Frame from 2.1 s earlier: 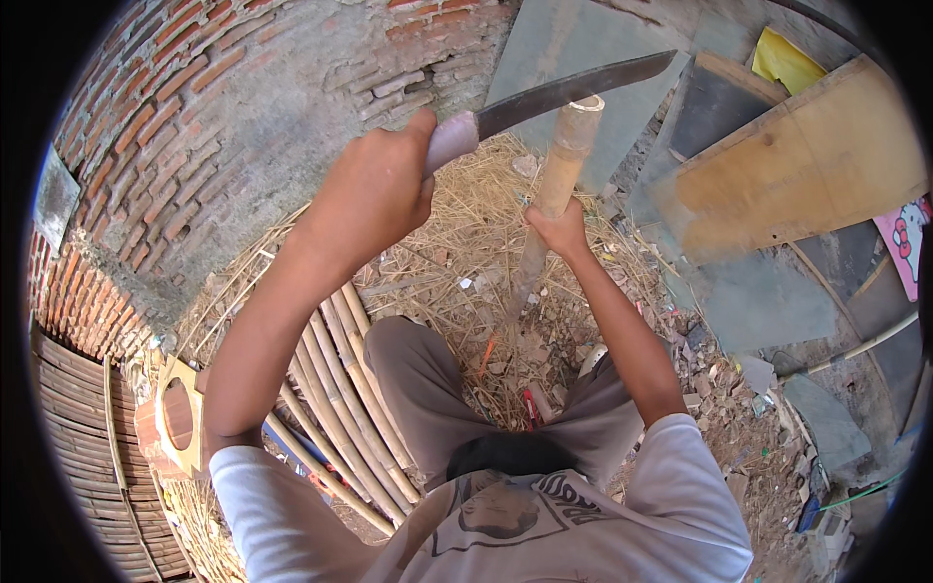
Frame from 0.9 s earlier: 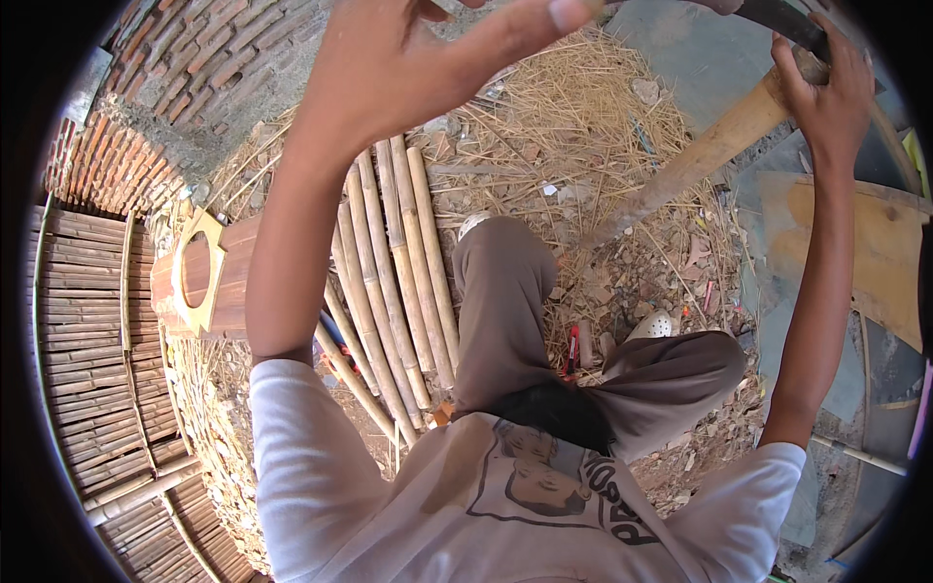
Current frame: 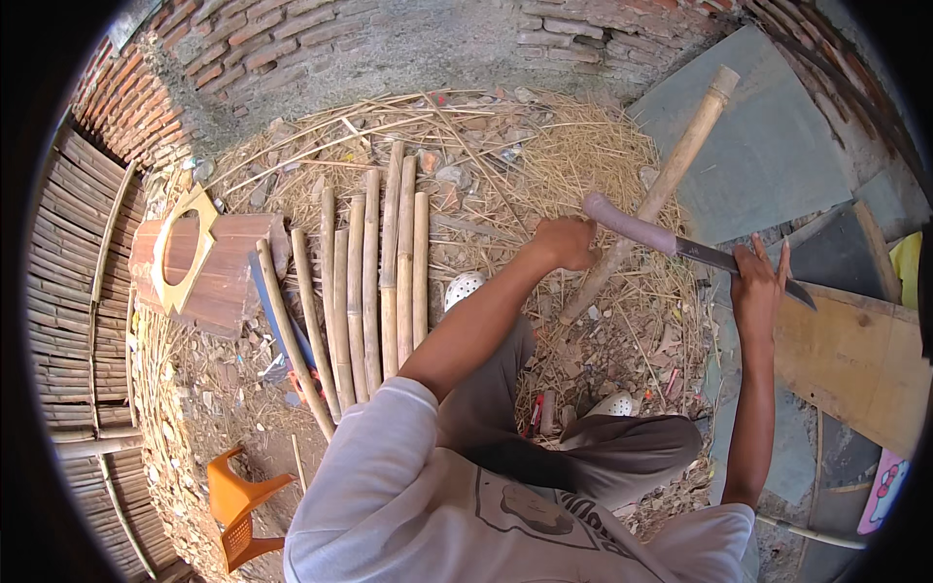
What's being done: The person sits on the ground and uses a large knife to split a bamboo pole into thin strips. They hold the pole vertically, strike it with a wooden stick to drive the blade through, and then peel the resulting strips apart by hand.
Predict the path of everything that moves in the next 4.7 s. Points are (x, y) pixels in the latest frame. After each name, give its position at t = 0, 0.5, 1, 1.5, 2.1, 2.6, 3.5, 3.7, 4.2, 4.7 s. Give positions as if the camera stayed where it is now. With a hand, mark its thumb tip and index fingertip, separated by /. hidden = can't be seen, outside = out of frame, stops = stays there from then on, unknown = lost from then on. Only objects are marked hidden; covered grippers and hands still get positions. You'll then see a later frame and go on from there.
machete with pale purple handle: (692, 251) (648, 363) (683, 344) (669, 382) (625, 340) (603, 270) (681, 457) (612, 523) (555, 555) (596, 553)
slightly curved weathered bamboo stick: (653, 201) (599, 212) (599, 212) (599, 212) (599, 212) (599, 212) (710, 385) (666, 494) (619, 543) (616, 535)
straight tan bamboo pole: (421, 277) (421, 277) (421, 277) (421, 277) (421, 277) (426, 257) (634, 98) (709, 174) (701, 296) (663, 330)
left hand: (588, 255)/(578, 234) (600, 399)/(580, 342) (632, 411)/(618, 396) (539, 410)/(537, 394) (440, 352)/(420, 345) (419, 358)/(404, 349) (644, 217)/(633, 206) (684, 258)/(676, 250) (666, 330)/(665, 315) (651, 346)/(652, 332)
right hand: (744, 267)/(738, 250) (700, 336)/(691, 326) (682, 384)/(699, 363) (653, 396)/(649, 397) (598, 354)/(599, 359) (576, 295)/(591, 300) (653, 501)/(668, 505) (573, 547)/(578, 557) (526, 538)/(525, 547) (565, 554)/(564, 560)

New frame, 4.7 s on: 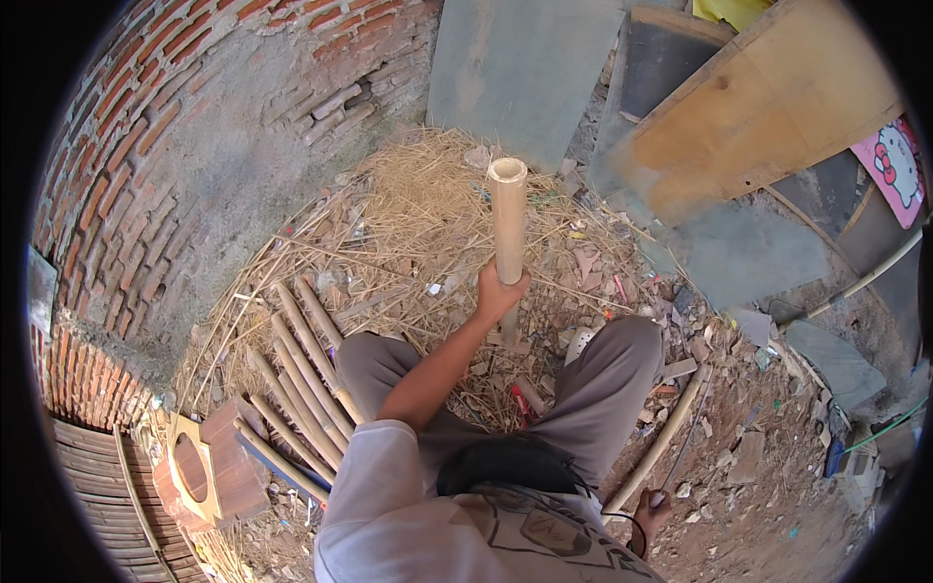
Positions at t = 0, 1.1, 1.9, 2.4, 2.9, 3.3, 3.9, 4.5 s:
machete with pale purple handle: (672, 469) (649, 130) (532, 216) (542, 213) (546, 218) (497, 214) (513, 212) (536, 212)
straight tan bamboo pole: (509, 255) (508, 242) (506, 244) (513, 243) (504, 247) (480, 226) (492, 241) (502, 235)
left hand: (527, 274)/(519, 264) (519, 260)/(514, 244) (517, 265)/(513, 250) (523, 267)/(520, 250) (496, 246)/(473, 203) (517, 328)/(471, 270) (513, 199)/(500, 189) (518, 350)/(495, 298)
right hand: (644, 492)/(650, 497) (597, 233)/(611, 240) (558, 306)/(566, 309) (571, 307)/(578, 309) (571, 309)/(580, 311) (496, 281)/(508, 285) (520, 289)/(529, 286) (531, 283)/(545, 288)

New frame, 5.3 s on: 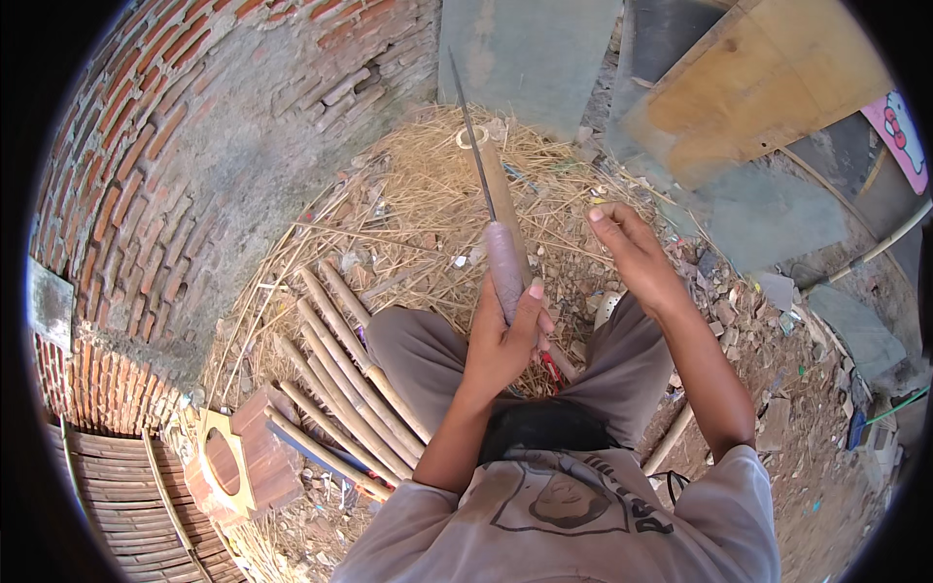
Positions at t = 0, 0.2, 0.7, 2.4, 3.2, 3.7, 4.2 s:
machete with pale purple handle: (485, 189) (470, 193) (458, 191) (509, 141) (480, 135) (487, 137) (484, 148)
slightly curved weathered bamboo stick: (669, 439) (669, 439) (669, 439) (815, 184) (682, 190) (697, 205) (697, 210)
straight tan bamboo pole: (500, 197) (495, 204) (508, 201) (546, 194) (524, 188) (529, 195) (525, 200)
left hand: (537, 286)/(524, 270) (519, 279)/(509, 264) (498, 264)/(493, 259) (462, 209)/(447, 234) (442, 203)/(422, 198) (450, 187)/(428, 187) (448, 200)/(425, 197)
right hand: (597, 217)/(594, 223) (700, 278)/(706, 272) (648, 444)/(671, 449) (819, 327)/(836, 300) (715, 310)/(722, 280) (739, 319)/(741, 295) (740, 331)/(738, 295)

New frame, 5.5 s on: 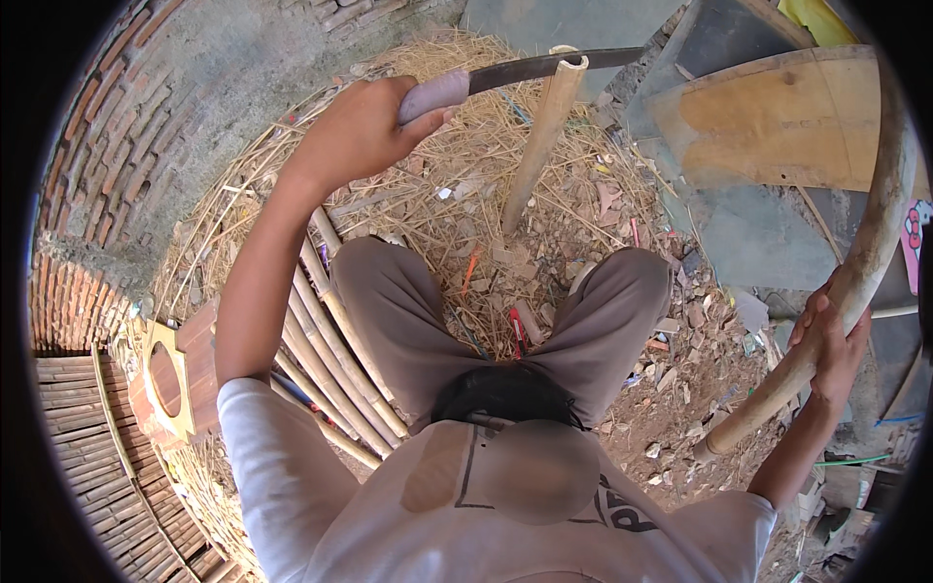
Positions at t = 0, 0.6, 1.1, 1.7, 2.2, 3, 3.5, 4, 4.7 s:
machete with pale purple handle: (503, 74) (507, 85) (506, 98) (493, 92) (489, 97) (488, 99) (499, 107) (500, 115) (493, 118)
slightly curved weathered bamboo stick: (870, 255) (875, 263) (848, 222) (815, 215) (821, 197) (740, 204) (697, 218) (681, 229) (871, 248)
straight tan bamboo pole: (536, 146) (539, 145) (543, 140) (536, 132) (528, 135) stops
left hand: (444, 118)/(416, 109) (446, 133)/(421, 120) (445, 146)/(423, 136) (429, 143)/(408, 136) (428, 147)/(406, 143) (435, 144)/(412, 138) (443, 153)/(421, 146) stops
right hand: (820, 298)/(823, 282) (840, 274)/(839, 253) (798, 294)/(802, 265) (741, 348)/(750, 321) (744, 332)/(756, 317) (734, 345)/(740, 322) (702, 356)/(708, 333) (697, 363)/(699, 340) (778, 345)/(789, 317)

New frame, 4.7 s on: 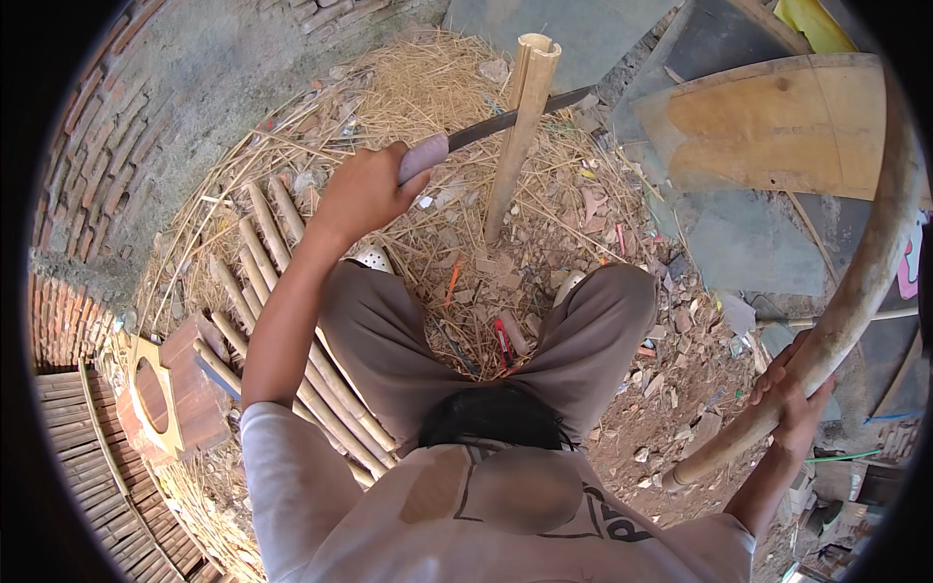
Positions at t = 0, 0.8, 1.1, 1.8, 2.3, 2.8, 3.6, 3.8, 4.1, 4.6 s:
machete with pale purple handle: (478, 131) (490, 139) (485, 141) (484, 125) (475, 125) (478, 134) (478, 172) (472, 177) (482, 177) (491, 180)
slightly curved weathered bamboo stick: (870, 277) (648, 282) (858, 258) (760, 192) (731, 172) (800, 181) (637, 273) (712, 197) (628, 278) (668, 237)
straight tan bamboo pole: (515, 146) (521, 143) (518, 145) (516, 134) (509, 124) (512, 129) (520, 138) (513, 138) (522, 141) (532, 140)
left hand: (424, 176)/(403, 169) (437, 179)/(413, 171) (433, 184)/(412, 174) (434, 160)/(413, 153) (430, 162)/(412, 156) (433, 171)/(416, 162) (437, 205)/(417, 196) (433, 211)/(412, 204) (444, 211)/(424, 205) (454, 215)/(434, 208)
right hand: (771, 372)/(783, 342) (661, 389)/(664, 373) (775, 353)/(782, 327) (713, 300)/(720, 285) (688, 290)/(693, 280) (721, 275)/(730, 264) (652, 331)/(652, 313) (711, 304)/(713, 285) (648, 333)/(652, 317) (649, 335)/(654, 322)

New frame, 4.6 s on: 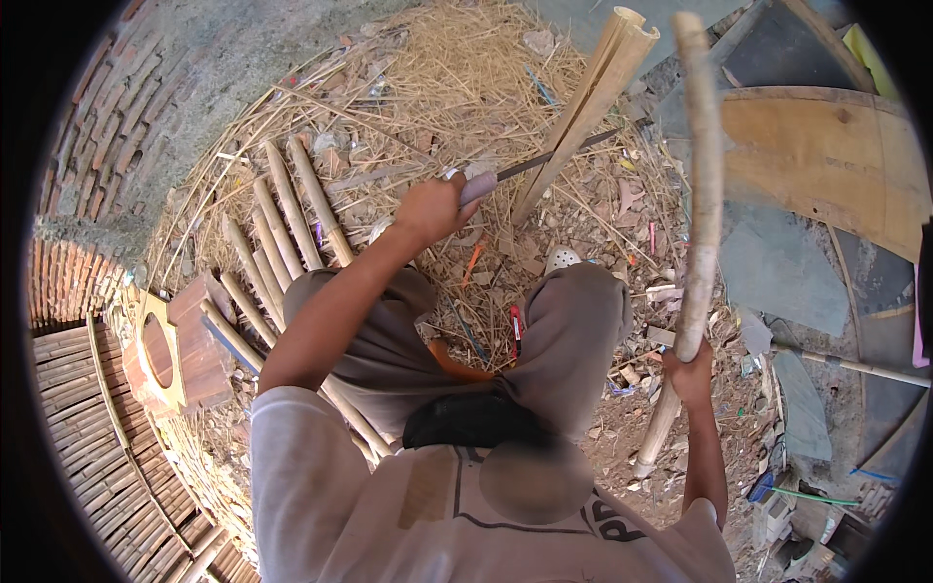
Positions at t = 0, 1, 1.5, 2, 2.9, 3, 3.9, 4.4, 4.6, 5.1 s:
machete with pale purple handle: (520, 168) (504, 183) (493, 185) (491, 187) (493, 199) (504, 196) (500, 208) (502, 211) (492, 216) (494, 217)
slightly curved weathered bamboo stick: (703, 255) (770, 250) (736, 233) (763, 246) (632, 275) (686, 257) (603, 272) (599, 268) (658, 260) (618, 266)
straight tan bamboo pole: (571, 128) (550, 123) (535, 119) (531, 119) (546, 121) (560, 118) (559, 125) (556, 127) (540, 127) (544, 128)
left hand: (476, 202)/(455, 192) (458, 220)/(440, 208) (446, 220)/(430, 209) (445, 221)/(427, 211) (456, 231)/(438, 221) (466, 228)/(449, 220) (465, 234)/(449, 226) (468, 239)/(452, 228) (457, 247)/(444, 235) (458, 247)/(445, 236)
right hand: (666, 355)/(673, 342) (679, 360)/(688, 345) (680, 334)/(685, 316) (693, 338)/(699, 331) (639, 341)/(647, 323) (664, 329)/(669, 316) (619, 349)/(625, 333) (609, 349)/(624, 324) (642, 336)/(650, 320) (624, 343)/(627, 331)

